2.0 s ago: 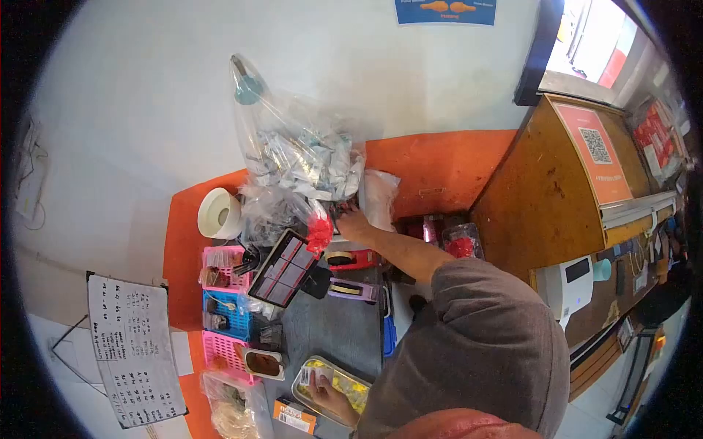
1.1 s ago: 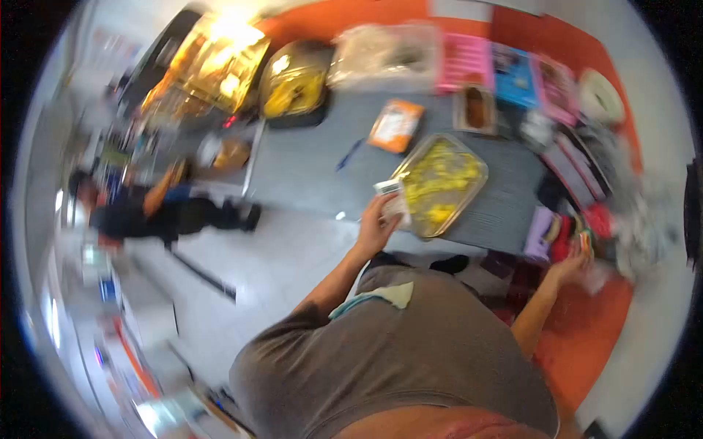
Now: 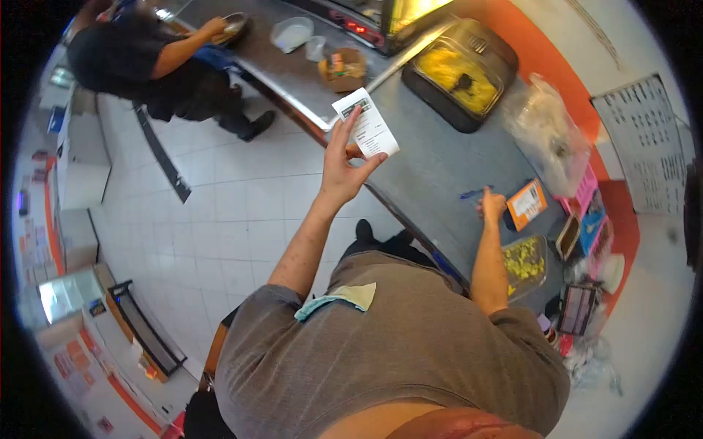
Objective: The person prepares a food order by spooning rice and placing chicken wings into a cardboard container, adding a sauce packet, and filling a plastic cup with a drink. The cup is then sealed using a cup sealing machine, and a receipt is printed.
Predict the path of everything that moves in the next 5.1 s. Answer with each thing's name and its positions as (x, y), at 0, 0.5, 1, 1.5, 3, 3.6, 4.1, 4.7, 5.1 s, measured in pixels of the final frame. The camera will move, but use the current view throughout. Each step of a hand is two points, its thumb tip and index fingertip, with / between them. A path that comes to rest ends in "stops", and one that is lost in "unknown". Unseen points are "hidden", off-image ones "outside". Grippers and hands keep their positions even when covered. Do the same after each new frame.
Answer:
white printed order label: (367, 124) (458, 174) (457, 178) (457, 179) (456, 163) stops
orange sauce packet: (339, 64) (339, 64) (339, 64) (339, 64) (427, 155) (430, 152) (425, 151) (429, 148) hidden
blue pen: (475, 193) (479, 207) (463, 195) (470, 188) (475, 163) stops
brown cardboard food box: (343, 69) (343, 69) (343, 69) (343, 69) (421, 163) (421, 160) (421, 156) (424, 159) (421, 163)
left hand: (386, 158)/(360, 107) (454, 192)/(460, 163) (449, 198)/(452, 175) (449, 199)/(453, 174) (428, 143)/(427, 145) (408, 181)/(420, 152) (407, 171)/(406, 168) (413, 166)/(426, 136) (414, 159)/(413, 140)
right hand: (480, 185)/(485, 191) (476, 208)/(482, 208) (466, 200)/(464, 196) (469, 197)/(467, 191) (441, 158)/(447, 151) (421, 185)/(430, 168) (419, 177)/(423, 180) (426, 167)/(443, 143) (426, 173)/(430, 166)

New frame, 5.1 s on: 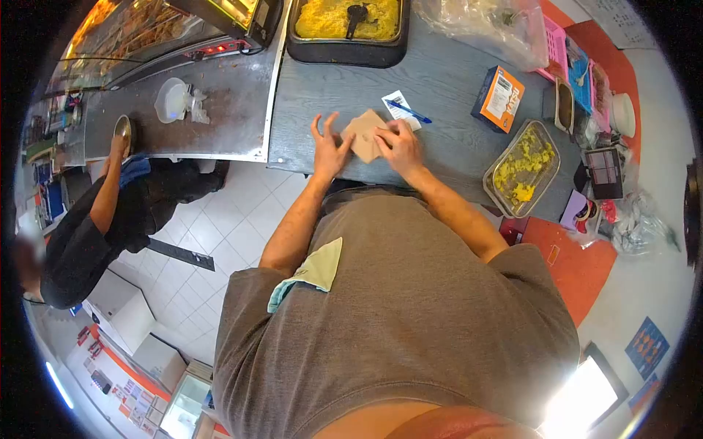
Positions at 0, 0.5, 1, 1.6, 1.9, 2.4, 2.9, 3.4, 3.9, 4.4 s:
white printed order label: (401, 111) (401, 111) (401, 111) (401, 111) (401, 111) (405, 108) (404, 127) (415, 132) (437, 137) (438, 135)
blue pen: (409, 111) (409, 111) (409, 111) (409, 111) (409, 111) (413, 112) (430, 88) stops
brown cardboard food box: (366, 135) (368, 141) (367, 143) (369, 145) (370, 141) (384, 131) (420, 129) (436, 138) (462, 142) (463, 141)
left hand: (356, 137)/(343, 118) (366, 148)/(359, 142) (361, 145)/(358, 143) (362, 148)/(360, 140) (360, 140)/(358, 133) (378, 126)/(368, 110) (402, 145)/(406, 128) (414, 154)/(417, 131) (440, 156)/(443, 135) (440, 155)/(444, 135)
right hand: (377, 142)/(377, 131) (378, 145)/(379, 128) (370, 143)/(372, 136) (364, 133)/(366, 130) (370, 135)/(371, 132) (422, 127)/(423, 120) (412, 162)/(414, 149) (552, 173)/(551, 170) (573, 220)/(575, 225) (562, 218)/(562, 216)

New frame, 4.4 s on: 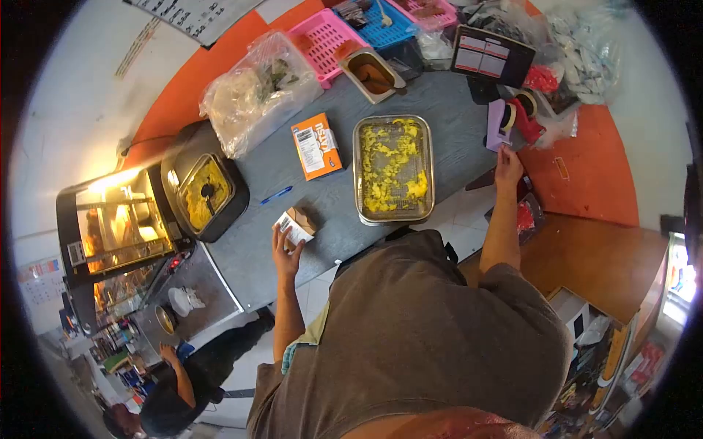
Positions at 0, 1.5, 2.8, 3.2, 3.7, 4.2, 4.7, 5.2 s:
white printed order label: (292, 229) (289, 231) (291, 231) (291, 232) (281, 226) (270, 223) (283, 240) (317, 288)
brown cardboard food box: (298, 224) (293, 227) (295, 226) (295, 227) (289, 221) (284, 220) (291, 230) (297, 244)
left hand: (303, 242)/(291, 228) (297, 246)/(284, 230) (302, 244)/(285, 228) (301, 247)/(281, 227) (287, 242)/(273, 219) (277, 234)/(269, 214) (288, 247)/(277, 221) (427, 307)/(428, 299)
right hand: (501, 150)/(502, 147) (277, 213)/(280, 211) (457, 136)/(459, 132) (508, 135)/(506, 138) (503, 156)/(499, 154) (282, 229)/(292, 233) (329, 266)/(336, 262) (482, 353)/(485, 355)

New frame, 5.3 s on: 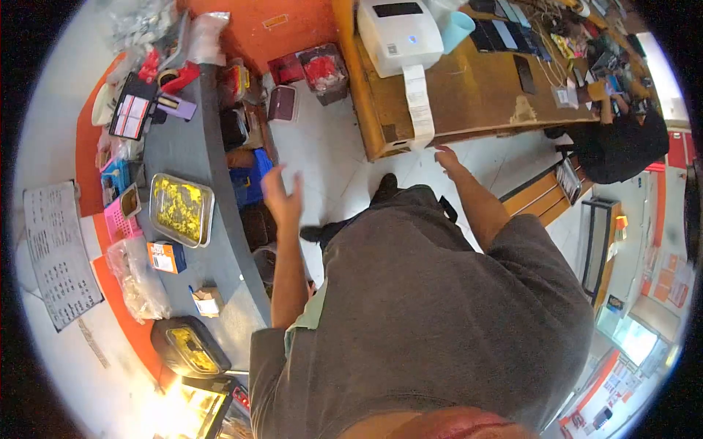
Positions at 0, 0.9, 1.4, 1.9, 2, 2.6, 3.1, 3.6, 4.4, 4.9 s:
white printed order label: (205, 304) hidden hidden hidden hidden hidden hidden hidden (188, 325) (197, 321)
long receipt paper strip: (418, 106) (420, 119) (419, 114) (416, 104) (415, 102) (417, 95) (413, 91) (421, 98) (421, 98) hidden
small white receipt slip: hidden hidden hidden hidden hidden hidden hidden (429, 124) (224, 224) hidden
left hand: (298, 177)/(286, 168) (423, 153)/(422, 151) (420, 130)/(418, 130) (419, 131)/(417, 130) (417, 131)/(415, 130) (415, 114)/(413, 112) (414, 116)/(413, 112) (411, 116)/(410, 118) (222, 288)/(202, 298) (218, 301)/(197, 315)
right hand: (430, 156)/(435, 146) (436, 171)/(434, 173) (436, 169)/(436, 171) (429, 127)/(436, 112) (427, 127)/(435, 112) (432, 118)/(435, 106) (420, 114)/(421, 107) (430, 120)/(431, 113) (222, 220)/(226, 214) (205, 302)/(205, 295)

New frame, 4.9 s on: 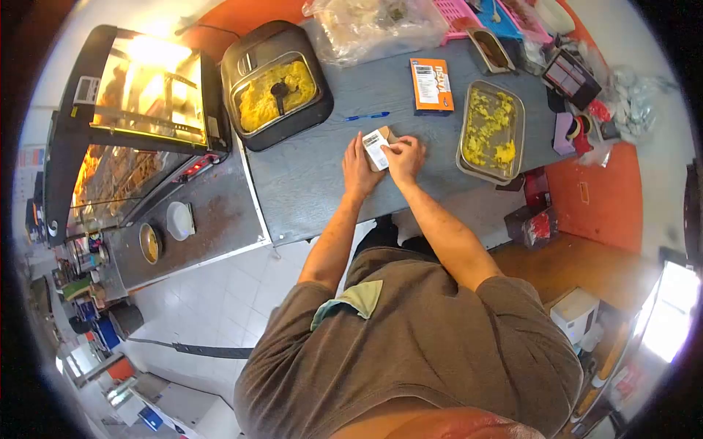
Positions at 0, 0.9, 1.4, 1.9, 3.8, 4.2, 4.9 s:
brown cardboard food box: (380, 147) (376, 151) (367, 161) (361, 166) hidden hidden hidden
left hand: (385, 168)/(363, 134) (374, 258)/(358, 240) (335, 366)/(324, 366) (323, 321)/(322, 320) (186, 351)/(186, 347) (141, 344)/(144, 343) (145, 344)/(147, 344)
right hand: (383, 148)/(391, 148) (388, 138)/(396, 137) (368, 138)/(366, 127) (336, 112)/(336, 106) (155, 315)/(160, 316) (137, 319)/(139, 320) (104, 326)/(104, 325)

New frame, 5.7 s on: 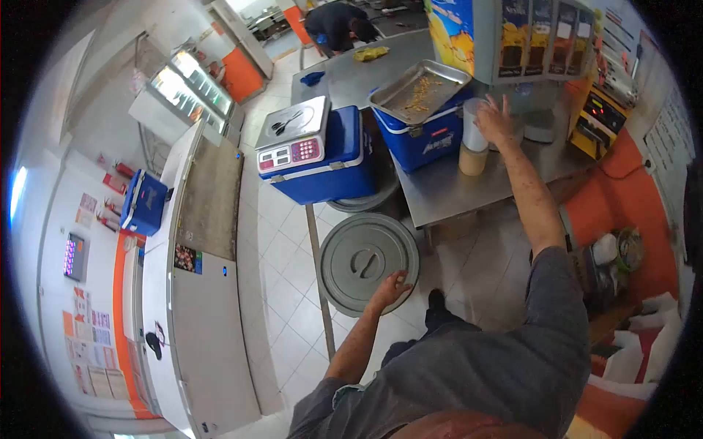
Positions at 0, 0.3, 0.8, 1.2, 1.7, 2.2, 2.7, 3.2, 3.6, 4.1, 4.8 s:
clear plastic cup: (476, 119) (485, 101) (453, 174) (385, 259) (354, 430) outside outside (261, 432) (232, 430) (228, 419) (267, 430)
short stack of clear plastic cups: (476, 110) (489, 89) (460, 152) (488, 95) hidden hidden hidden hidden hidden hidden hidden
black cap: (153, 345) (153, 345) (153, 345) (153, 345) (153, 345) (153, 345) (153, 345) (153, 345) (145, 338) (136, 340) (136, 340)
left hand: (410, 287)/(405, 272) (426, 230)/(420, 211) (459, 189)/(438, 155) (393, 270)/(372, 252) (357, 420)/(354, 429) (337, 435)/outside (290, 438)/outside (252, 426)/(265, 434) (224, 423)/(237, 433) (220, 413)/(235, 422) (256, 428)/(273, 432)
right hand: (478, 122)/(479, 111) (484, 105)/(486, 101) (467, 158)/(464, 163) (488, 109)/(490, 106) (376, 235)/(372, 227) (330, 343)/(337, 340) (244, 357)/(250, 354) (169, 372)/(165, 367) (164, 344)/(162, 338) (191, 394)/(192, 394) (157, 397)/(154, 393)

